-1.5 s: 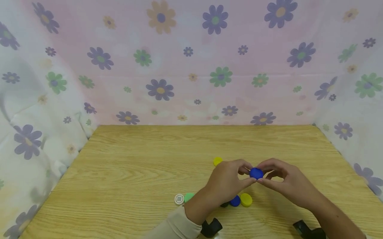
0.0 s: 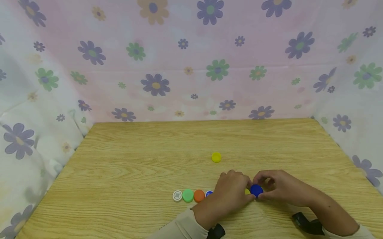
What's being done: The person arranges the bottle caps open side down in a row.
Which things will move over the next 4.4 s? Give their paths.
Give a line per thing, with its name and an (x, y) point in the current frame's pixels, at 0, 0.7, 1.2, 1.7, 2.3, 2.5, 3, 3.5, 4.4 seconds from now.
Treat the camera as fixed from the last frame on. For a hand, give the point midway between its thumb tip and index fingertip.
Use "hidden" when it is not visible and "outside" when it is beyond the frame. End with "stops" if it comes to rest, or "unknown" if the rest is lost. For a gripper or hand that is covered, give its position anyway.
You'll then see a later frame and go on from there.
left hand: (259, 195) (260, 195) (261, 194) (260, 193) (259, 191) (257, 185) (222, 158) (216, 156) (216, 160)
right hand: (259, 192) (260, 195) (260, 196) (260, 196) (263, 189) (262, 178) (238, 161) (225, 158) (221, 161)

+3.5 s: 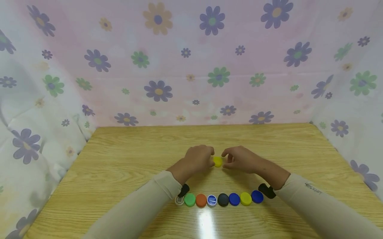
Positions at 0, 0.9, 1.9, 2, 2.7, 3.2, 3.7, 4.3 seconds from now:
yellow bottle cap: (218, 161) (218, 162) (220, 154) (219, 153) (219, 153) (236, 156) (261, 177) (271, 193)
left hand: (217, 161) (217, 165) (221, 154) (221, 153) (223, 156) (238, 162) (261, 181) (271, 197)
right hand: (226, 163) (222, 165) (223, 156) (223, 155) (224, 152) (241, 157) (265, 178) (275, 195)

